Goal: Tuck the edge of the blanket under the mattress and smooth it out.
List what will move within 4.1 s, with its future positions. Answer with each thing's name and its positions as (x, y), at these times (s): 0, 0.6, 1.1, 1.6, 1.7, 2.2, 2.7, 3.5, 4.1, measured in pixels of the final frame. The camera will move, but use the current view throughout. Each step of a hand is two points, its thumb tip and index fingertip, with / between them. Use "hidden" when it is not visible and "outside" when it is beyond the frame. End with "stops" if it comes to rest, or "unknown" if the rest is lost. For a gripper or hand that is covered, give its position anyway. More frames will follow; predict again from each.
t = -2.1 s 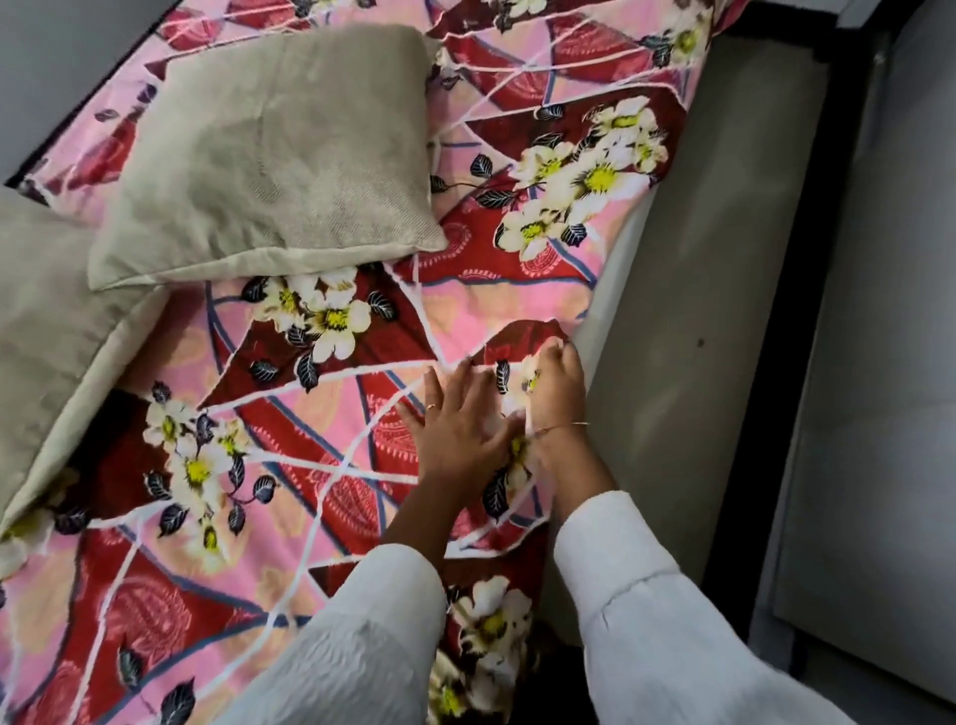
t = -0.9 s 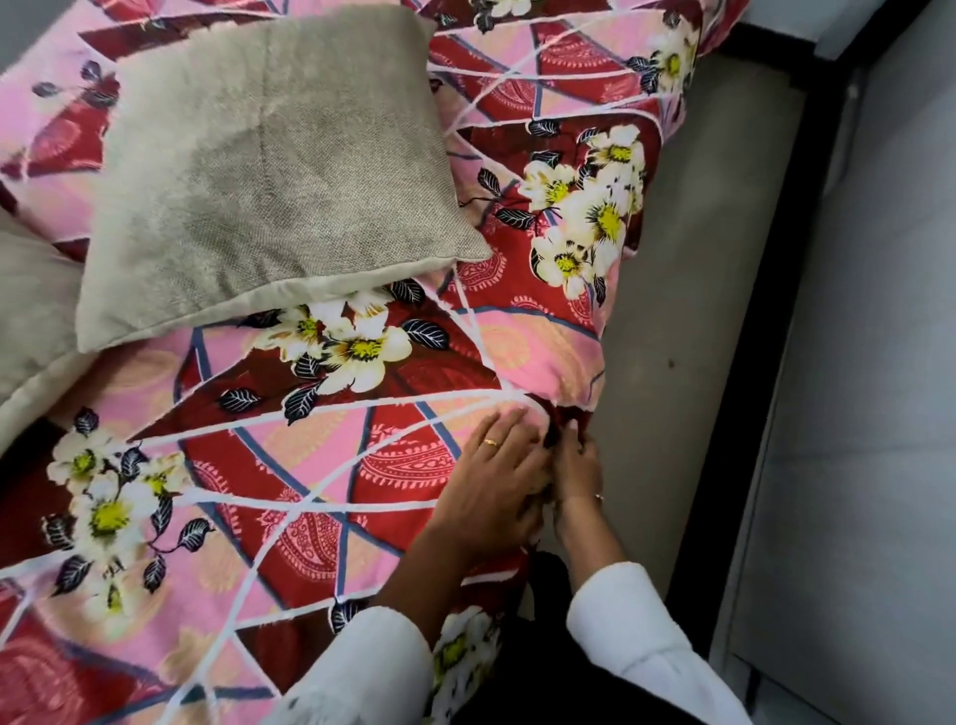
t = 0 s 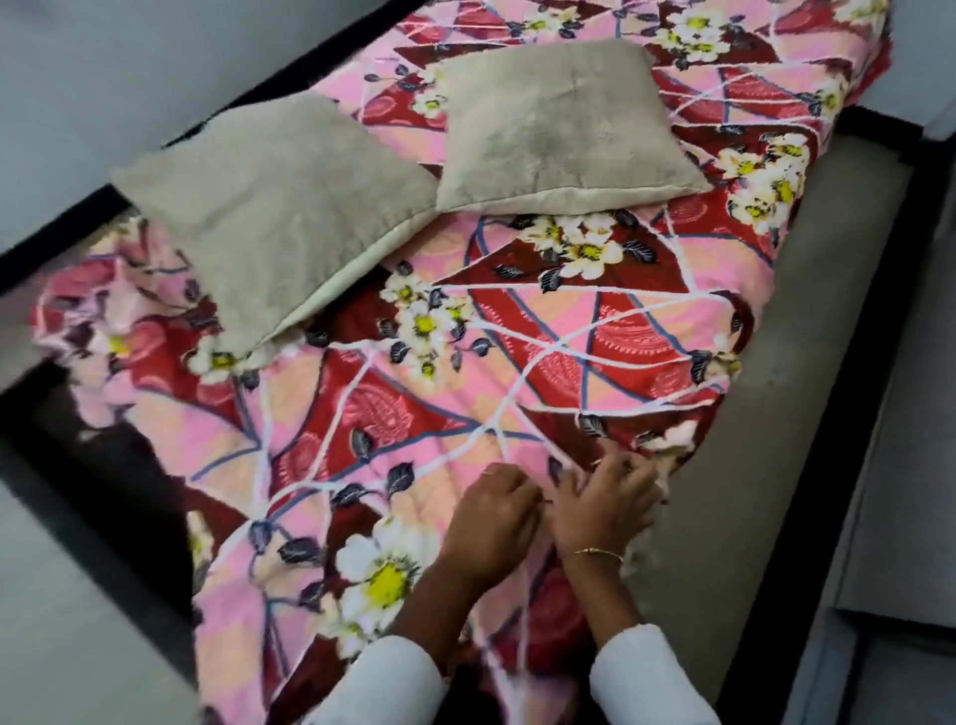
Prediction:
pink and red floral blanket: (478, 336) (367, 401) (228, 406) (145, 363) (97, 358) (75, 316) (80, 242) stops
left hand: (538, 503)/(537, 508) (170, 545)/(183, 540) (107, 410)/(113, 428) (34, 394)/(28, 397) outside outside outside/(8, 247) (46, 56)/(72, 64) (309, 13)/(310, 12)
right hand: (562, 478)/(592, 454) (208, 583)/(227, 561) (118, 446)/(142, 449) (71, 378)/(57, 380) outside outside outside/(12, 255) (59, 77)/(77, 80) (303, 28)/(309, 12)

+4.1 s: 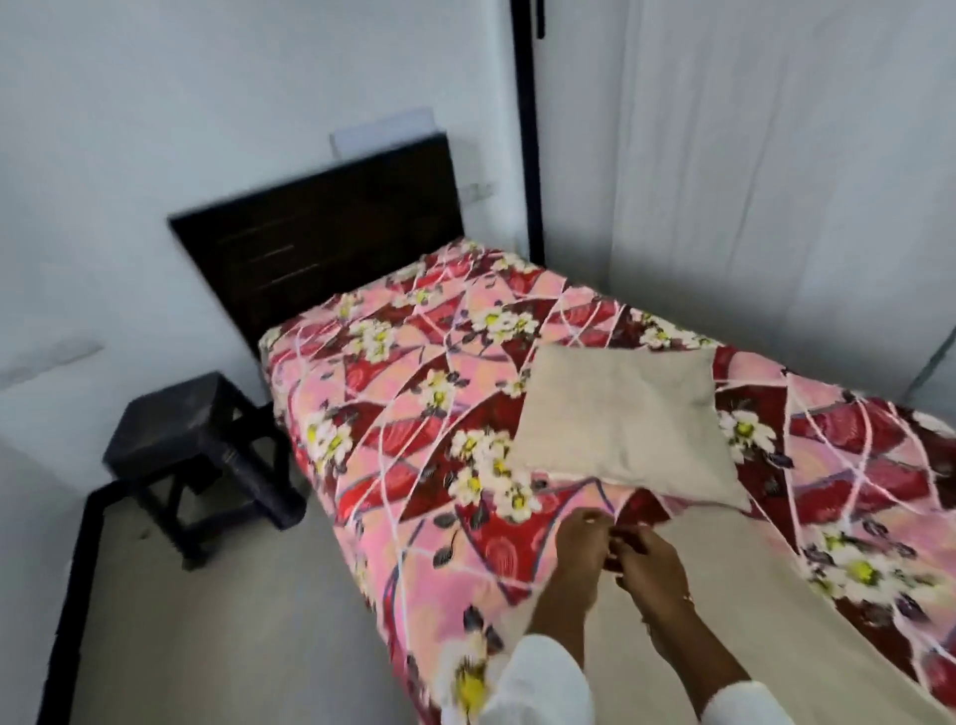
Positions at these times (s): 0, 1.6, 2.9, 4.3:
beige square cushion: (624, 419) outside hidden hidden
left hand: (613, 528)/(620, 525) (945, 632)/(909, 637) outside (236, 344)/(242, 348)
right hand: (616, 545)/(599, 532) outside outside (255, 334)/(256, 336)

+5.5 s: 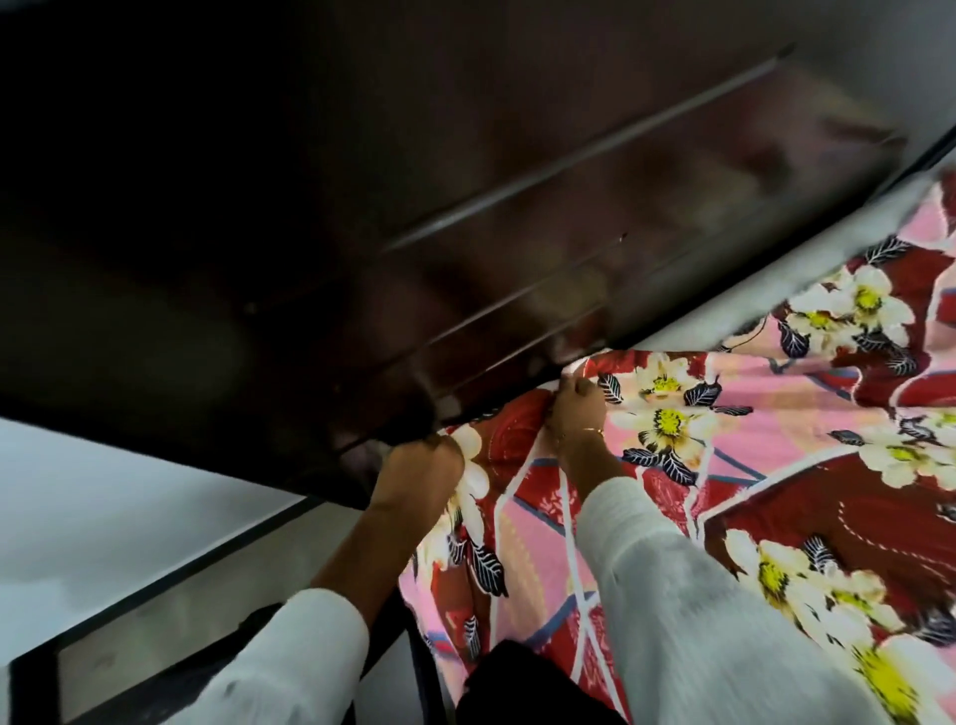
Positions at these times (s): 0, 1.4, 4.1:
pink and red floral blanket: (732, 478) outside (916, 485)
left hand: (415, 508)/(424, 497) (796, 305)/(779, 303) (728, 327)/(704, 305)
right hand: (571, 372)/(560, 382) (825, 313)/(818, 321) (738, 344)/(725, 333)

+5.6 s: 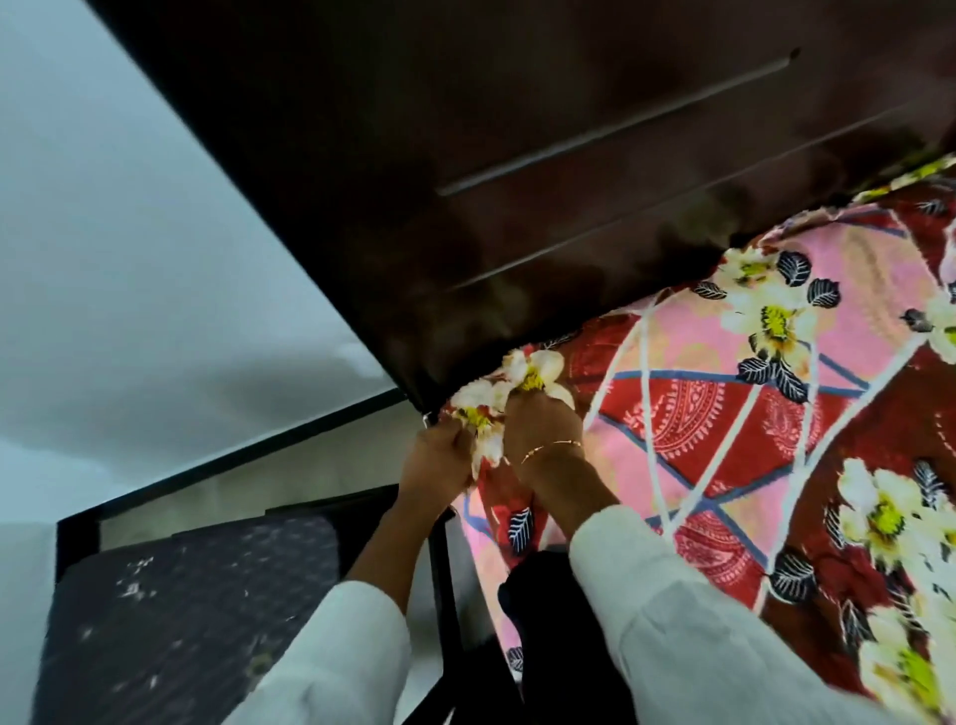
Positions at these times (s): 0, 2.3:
pink and red floral blanket: (747, 448) (703, 539)
left hand: (459, 426)/(469, 451) (396, 434)/(467, 452)

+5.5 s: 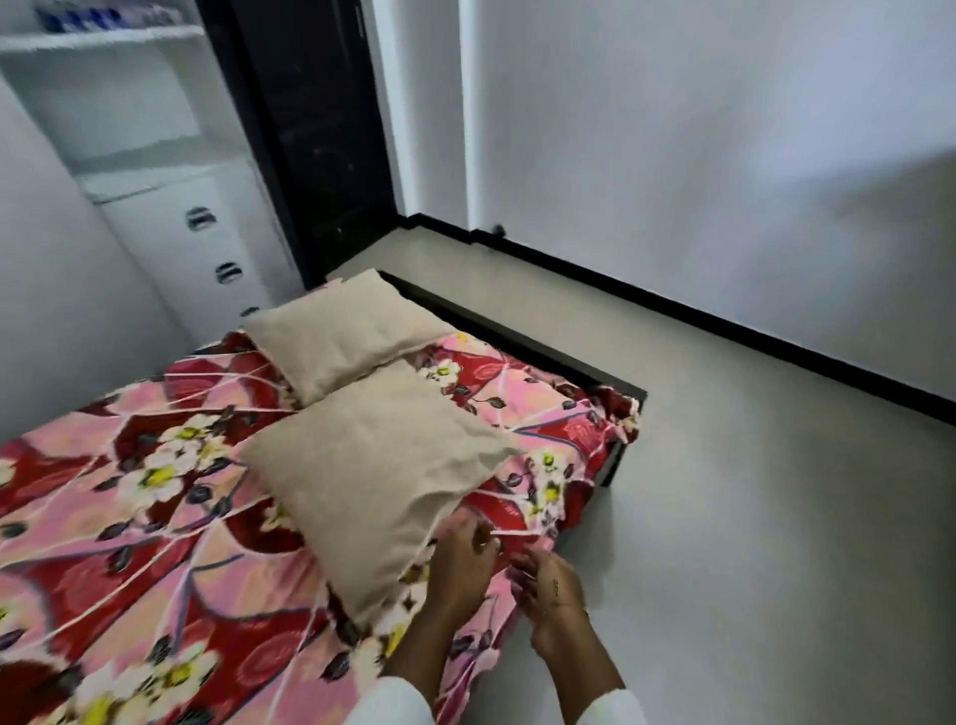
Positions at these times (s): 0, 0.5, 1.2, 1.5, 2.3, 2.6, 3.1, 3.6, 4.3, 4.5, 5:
pink and red floral blanket: (209, 553) (209, 553) (478, 415) (473, 406) (448, 414) (453, 411) (442, 413) (432, 404) (463, 415) (461, 411) (475, 404)
left hand: (490, 545)/(493, 539) (561, 423)/(564, 416) (605, 431)/(603, 422) (610, 432)/(607, 435) (573, 424)/(563, 435) (575, 413)/(571, 418) (522, 394)/(520, 396) (533, 391)/(529, 392) (608, 392)/(579, 437) (614, 410)/(587, 441) (606, 446)/(597, 454)
right hand: (527, 546)/(517, 541) (580, 474)/(591, 480) (627, 437)/(636, 439) (615, 420)/(610, 421) (575, 415)/(565, 426) (578, 420)/(578, 433) (531, 388)/(522, 405) (533, 400)/(530, 407) (581, 414)/(563, 452) (587, 430)/(573, 442) (613, 437)/(601, 438)

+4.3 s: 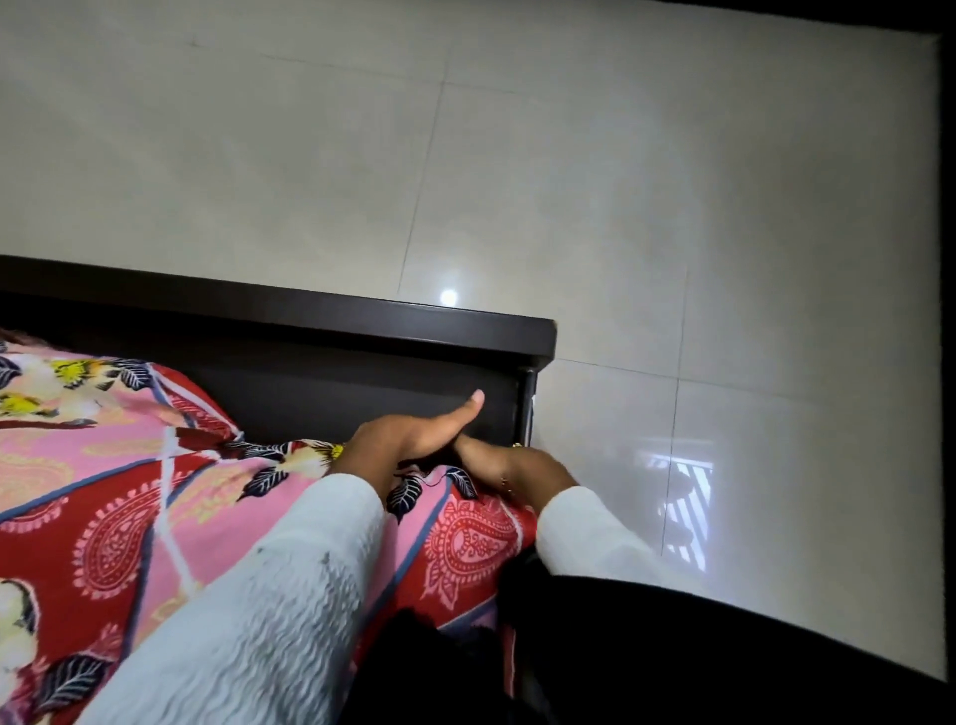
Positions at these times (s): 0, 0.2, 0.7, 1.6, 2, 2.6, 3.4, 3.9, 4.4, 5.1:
pink and red floral blanket: (194, 516) (184, 529) (194, 600) (232, 557) outside outside outside outside outside outside
left hand: (468, 362)/(449, 458) (498, 413)/(468, 470) (519, 548)/(503, 546) (494, 505)/(484, 477) (513, 431)/(505, 420) outside outside outside outside outside/(49, 402)
right hand: (431, 412)/(432, 461) (458, 449)/(441, 474) (534, 573)/(500, 543) (503, 509)/(487, 523) (559, 475)/(536, 465) outside unknown

